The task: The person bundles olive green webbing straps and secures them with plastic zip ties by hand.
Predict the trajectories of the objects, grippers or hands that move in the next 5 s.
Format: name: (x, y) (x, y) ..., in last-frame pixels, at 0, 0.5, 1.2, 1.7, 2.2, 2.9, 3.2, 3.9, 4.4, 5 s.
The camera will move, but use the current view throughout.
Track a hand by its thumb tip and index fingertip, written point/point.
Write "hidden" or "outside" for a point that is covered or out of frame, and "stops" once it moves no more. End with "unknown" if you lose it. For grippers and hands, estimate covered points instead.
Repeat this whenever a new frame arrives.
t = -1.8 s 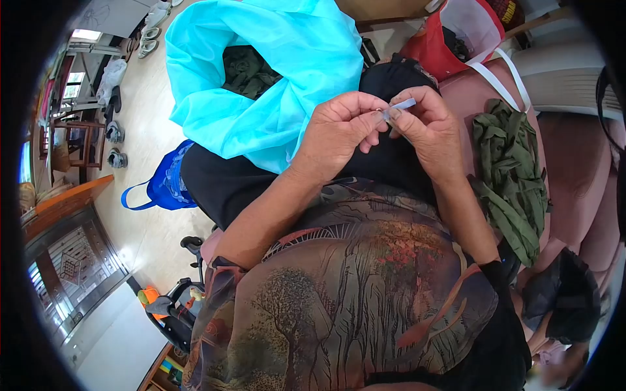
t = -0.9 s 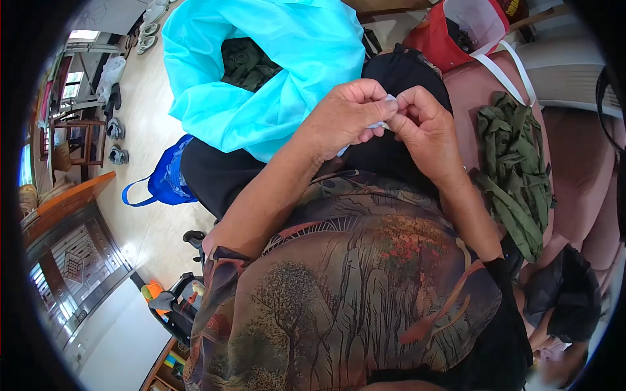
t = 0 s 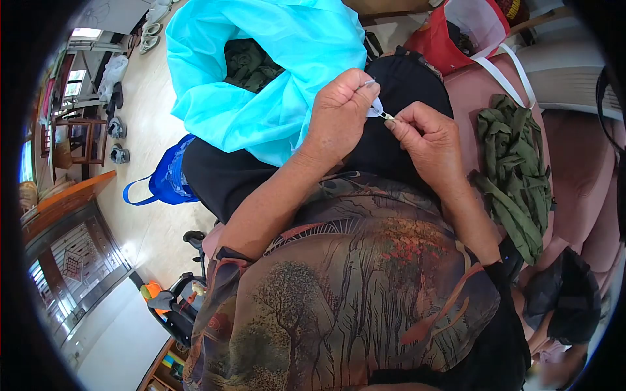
white elastic band: (376, 108) (389, 97) (407, 103) (404, 112) (369, 84) (404, 116) (392, 110) (365, 129) (364, 134) (362, 136)
long metal threading rod: (390, 118) (405, 113) (403, 113) (398, 119) (398, 119) (407, 95) (402, 97) (401, 101) (400, 104) (398, 106)
left hand: (377, 87)/(379, 97) (384, 81)/(386, 95) (386, 109)/(393, 110) (381, 106)/(386, 108) (358, 85)/(362, 88) (394, 117)/(396, 110) (398, 117)/(403, 109) (379, 98)/(386, 94) (383, 104)/(390, 100) (381, 105)/(389, 97)
right hand: (388, 126)/(399, 128) (404, 121)/(411, 126) (402, 119)/(404, 119) (399, 123)/(399, 124) (399, 129)/(401, 133) (408, 106)/(408, 107) (403, 105)/(405, 106) (403, 111)/(408, 109) (401, 112)/(405, 111) (400, 112)/(403, 113)

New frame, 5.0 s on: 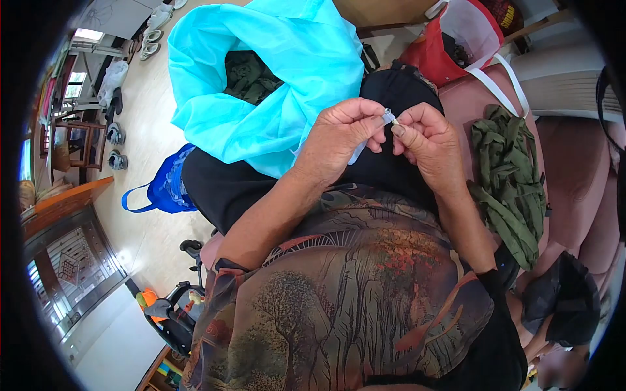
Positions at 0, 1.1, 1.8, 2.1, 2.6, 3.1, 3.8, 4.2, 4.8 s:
white elastic band: (359, 150) (388, 121) (369, 141) (361, 150) (369, 159) (367, 153) (364, 155) (375, 159) (359, 153)
long metal threading rod: (394, 120) (392, 127) (387, 131) (387, 134) (388, 141) (389, 133) (385, 135) (386, 145) (384, 140)
left hand: (377, 120)/(385, 111) (378, 120)/(386, 116) (385, 122)/(387, 120) (386, 119)/(386, 119) (388, 113)/(386, 115) (375, 103)/(384, 116) (385, 115)/(383, 130) stops
right hand: (396, 126)/(398, 126) (392, 132)/(395, 131) (384, 135)/(392, 137) (386, 138)/(397, 138) (388, 144)/(398, 144) (390, 136)/(398, 139) (386, 140)/(397, 139) (386, 149)/(397, 145) (384, 143)/(392, 140)

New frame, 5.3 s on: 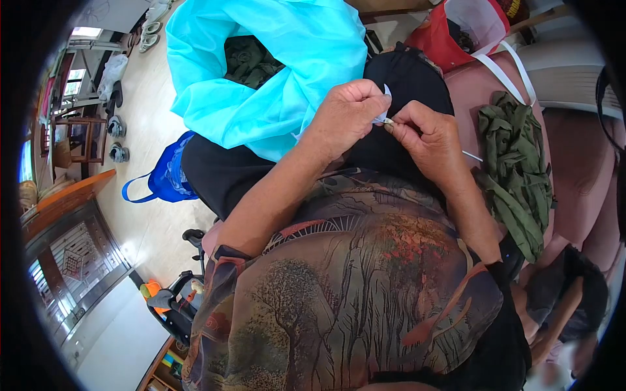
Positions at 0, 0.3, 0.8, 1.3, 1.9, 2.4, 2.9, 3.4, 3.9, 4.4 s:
white elastic band: (381, 115) (376, 113) (382, 109) (388, 103) (392, 91) (388, 102) (455, 103) (466, 138) (469, 153) (472, 130)
long metal threading rod: (389, 122) (390, 123) (398, 121) (401, 115) (399, 106) (400, 109) (513, 174) (549, 170) (526, 208) (526, 208)
left hand: (390, 99)/(384, 112) (382, 93)/(377, 108) (387, 88)/(383, 106) (385, 110)/(386, 111) (383, 107)/(388, 98) (383, 104)/(387, 104) (371, 118)/(372, 121) (384, 129)/(381, 130) (392, 127)/(411, 111) (410, 109)/(414, 105)
right hand: (391, 127)/(402, 126) (394, 130)/(406, 128) (401, 127)/(412, 127) (404, 122)/(412, 123) (404, 111)/(402, 119) (401, 114)/(410, 114) (528, 122)/(524, 124) (550, 168)/(548, 169) (457, 202)/(463, 194) (459, 187)/(461, 177)

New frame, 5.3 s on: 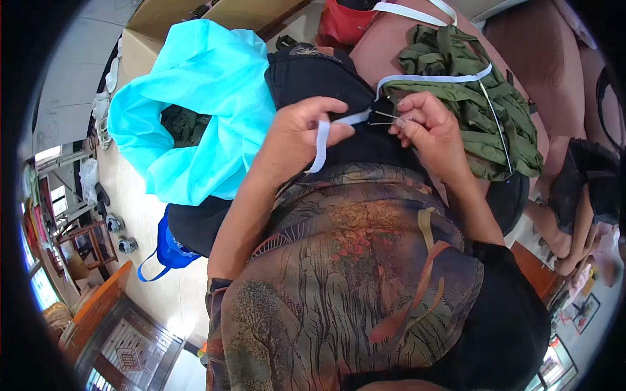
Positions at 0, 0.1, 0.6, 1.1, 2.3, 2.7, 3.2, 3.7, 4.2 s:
white elastic band: (381, 86) (383, 82) (389, 78) (356, 96) (445, 92) (439, 95) (453, 103) (453, 103) (522, 174)
long metal threading rod: (498, 127) (498, 127) (498, 127) (498, 127) (498, 127) (498, 127) (498, 127) (525, 154) (555, 192)
black binder clip: (381, 113) (369, 117) (359, 113) (381, 99) (387, 106) (388, 115) (441, 191) (439, 186) (439, 186)
left hand: (342, 128)/(344, 112) (363, 139)/(363, 115) (352, 125)/(351, 116) (327, 76)/(332, 76) (358, 72)/(361, 54) (365, 88)/(371, 64) (393, 128)/(404, 105) (387, 125)/(391, 110) (398, 119)/(403, 99)
right hand: (400, 122)/(399, 109) (393, 126)/(394, 110) (372, 137)/(365, 88) (385, 121)/(386, 75) (407, 120)/(402, 104) (405, 123)/(394, 107) (458, 186)/(462, 174) (486, 84)/(488, 80) (568, 195)/(565, 183)

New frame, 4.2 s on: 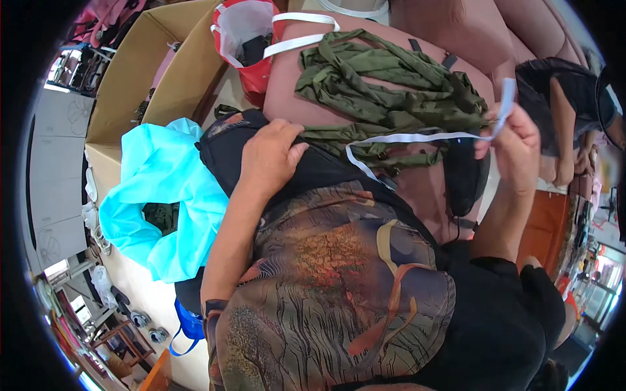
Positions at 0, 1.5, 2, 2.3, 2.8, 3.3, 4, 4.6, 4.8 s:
white elastic band: (416, 138) (465, 123) (458, 125) (431, 130) (426, 132) (439, 132) (353, 152) (343, 149) (320, 150)
long metal threading rod: (492, 127) (499, 87) (540, 109) (489, 84) (468, 66) (491, 74) (315, 68) (310, 71) (270, 69)
pile of olive green fabric straps: (386, 90) (397, 90) (395, 68) (380, 76) (370, 67) stops
single olive green fabric strap: hidden hidden hidden hidden (307, 57) (283, 78) (171, 156) (201, 136) (187, 133)
left hand: (302, 149)/(298, 130) (370, 93)/(375, 92) outside (322, 62)/(328, 48) (315, 68)/(311, 67) (356, 105)/(351, 101) (150, 142)/(153, 140) (254, 143)/(258, 148) (172, 141)/(185, 130)
right hand: (497, 123)/(488, 113) (538, 156)/(534, 143) (509, 136)/(503, 122) (469, 122)/(467, 106) (467, 107)/(458, 112) (484, 112)/(475, 114) (336, 107)/(332, 116) (329, 106)/(326, 117) (305, 103)/(300, 117)

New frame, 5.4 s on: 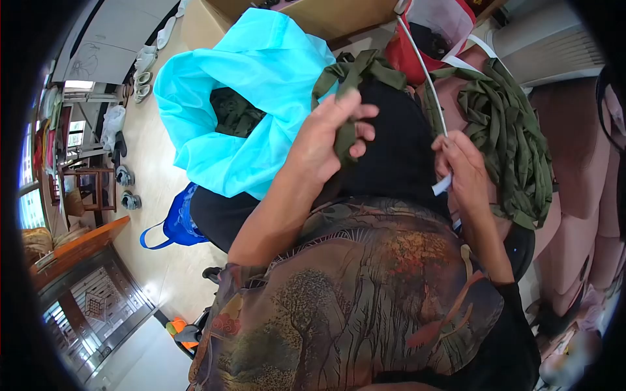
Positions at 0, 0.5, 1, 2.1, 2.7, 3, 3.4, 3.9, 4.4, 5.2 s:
white elastic band: (443, 185) (424, 186) (440, 223) (437, 197) (438, 173) (431, 164) (428, 170) (425, 177) (422, 183) (407, 171)
long metal threading rod: (427, 76) (396, 87) (397, 132) (420, 107) (430, 136) (401, 101) (402, 116) (399, 129) (377, 99) (387, 116)
single olive green fabric strap: (352, 78) (324, 116) (338, 98) (421, 108) (405, 114) (408, 113) (396, 110) (394, 124) (399, 129) (390, 124)
left hand: (354, 95)/(363, 94) (312, 135)/(322, 136) (321, 88)/(333, 75) (404, 111)/(410, 114) (365, 67)/(372, 75) (409, 104)/(406, 113) (349, 66)/(364, 76) (372, 82)/(362, 98) (400, 113)/(396, 129) (348, 70)/(351, 83)
right hand: (449, 140)/(436, 149) (424, 139)/(414, 150) (436, 186)/(433, 193) (443, 159)/(439, 149) (444, 163)/(443, 153) (437, 159)/(440, 162) (431, 172)/(436, 179) (426, 176)/(431, 180) (432, 167)/(425, 146) (426, 160)/(433, 152)

